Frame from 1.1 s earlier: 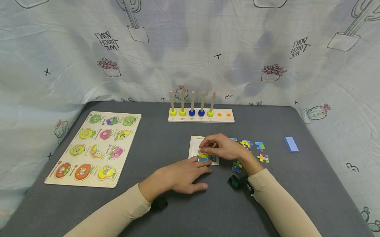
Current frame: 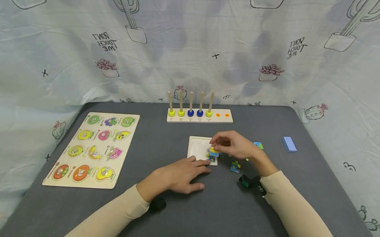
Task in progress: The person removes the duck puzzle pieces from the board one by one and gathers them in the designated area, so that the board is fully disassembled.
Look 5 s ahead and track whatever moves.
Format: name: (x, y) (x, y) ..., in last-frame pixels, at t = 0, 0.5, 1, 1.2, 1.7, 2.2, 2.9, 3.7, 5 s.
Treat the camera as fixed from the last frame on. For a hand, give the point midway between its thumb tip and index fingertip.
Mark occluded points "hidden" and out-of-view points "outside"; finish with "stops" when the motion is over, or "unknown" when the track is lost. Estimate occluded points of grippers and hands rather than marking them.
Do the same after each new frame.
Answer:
yellow and blue duck puzzle edge piece: (213, 152) (231, 157) (243, 164) (247, 168) (250, 170) stops
left hand: (206, 180) (207, 177) (207, 176) (207, 175) (207, 176) (206, 177) (206, 174) (192, 163) (190, 162)
right hand: (211, 147) (228, 153) (241, 160) (245, 162) (247, 165) (249, 164) (238, 155) (213, 153) (206, 156)

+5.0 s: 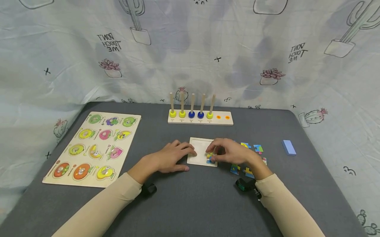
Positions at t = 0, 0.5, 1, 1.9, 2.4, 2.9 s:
blue, green and yellow puzzle corner piece: (210, 158) (212, 158) (217, 157) (238, 165) (250, 168) (262, 173)
right hand: (207, 157) (208, 157) (215, 156) (238, 163) (250, 168) (262, 171)

